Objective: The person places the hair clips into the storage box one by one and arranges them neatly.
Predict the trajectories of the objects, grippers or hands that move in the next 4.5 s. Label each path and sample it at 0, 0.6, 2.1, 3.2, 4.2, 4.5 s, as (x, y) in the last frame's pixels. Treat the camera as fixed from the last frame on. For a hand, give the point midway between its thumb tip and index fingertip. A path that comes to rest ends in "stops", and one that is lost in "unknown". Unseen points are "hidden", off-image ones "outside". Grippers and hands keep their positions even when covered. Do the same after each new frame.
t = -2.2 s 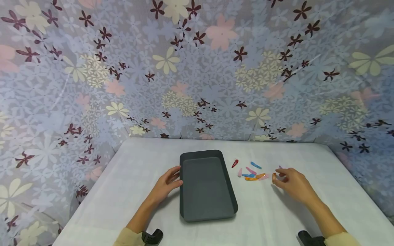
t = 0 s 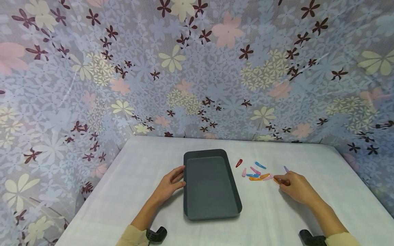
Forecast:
orange hair clip: (277, 180) (277, 180) (268, 177) (254, 169) (242, 164) (240, 164)
right hand: (281, 180) (281, 180) (273, 176) (258, 168) (247, 164) (244, 163)

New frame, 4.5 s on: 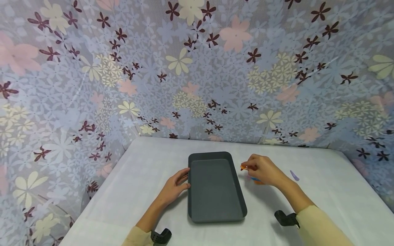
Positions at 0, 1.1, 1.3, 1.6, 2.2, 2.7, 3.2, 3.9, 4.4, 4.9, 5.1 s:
orange hair clip: (245, 167) (228, 168) (225, 168) (221, 167) (214, 167) (211, 169) (208, 167) (205, 167) stops
right hand: (249, 167) (232, 167) (230, 166) (226, 166) (219, 166) (217, 168) (214, 166) (212, 165) stops

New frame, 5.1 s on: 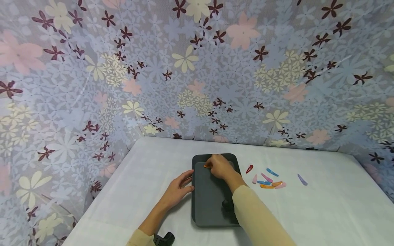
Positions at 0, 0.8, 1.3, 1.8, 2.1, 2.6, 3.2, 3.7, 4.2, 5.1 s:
right hand: (214, 166) (211, 165) (209, 164) (207, 163) (206, 162) (210, 156) (225, 154) (243, 155) (251, 158) (252, 166)

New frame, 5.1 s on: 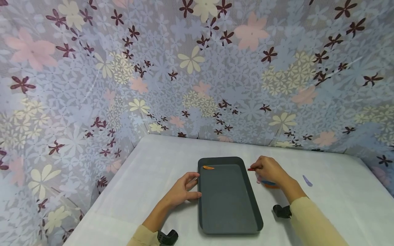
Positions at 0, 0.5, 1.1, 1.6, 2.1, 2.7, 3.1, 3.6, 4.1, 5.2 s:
red hair clip: (252, 169) (252, 169) (252, 169) (251, 169) (250, 166) (248, 162) (247, 163) (241, 162) (233, 161) (223, 164)
right hand: (257, 168) (256, 168) (256, 169) (256, 169) (255, 165) (253, 163) (251, 163) (244, 161) (238, 161) (228, 164)

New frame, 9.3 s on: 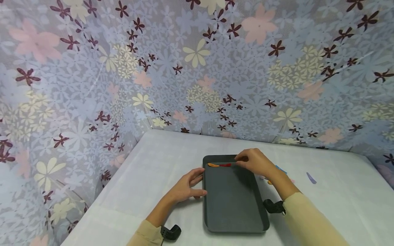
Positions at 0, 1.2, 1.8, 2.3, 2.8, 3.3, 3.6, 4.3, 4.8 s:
right hand: (240, 161) (261, 160) (264, 167) (262, 171) (264, 173) (266, 174) stops

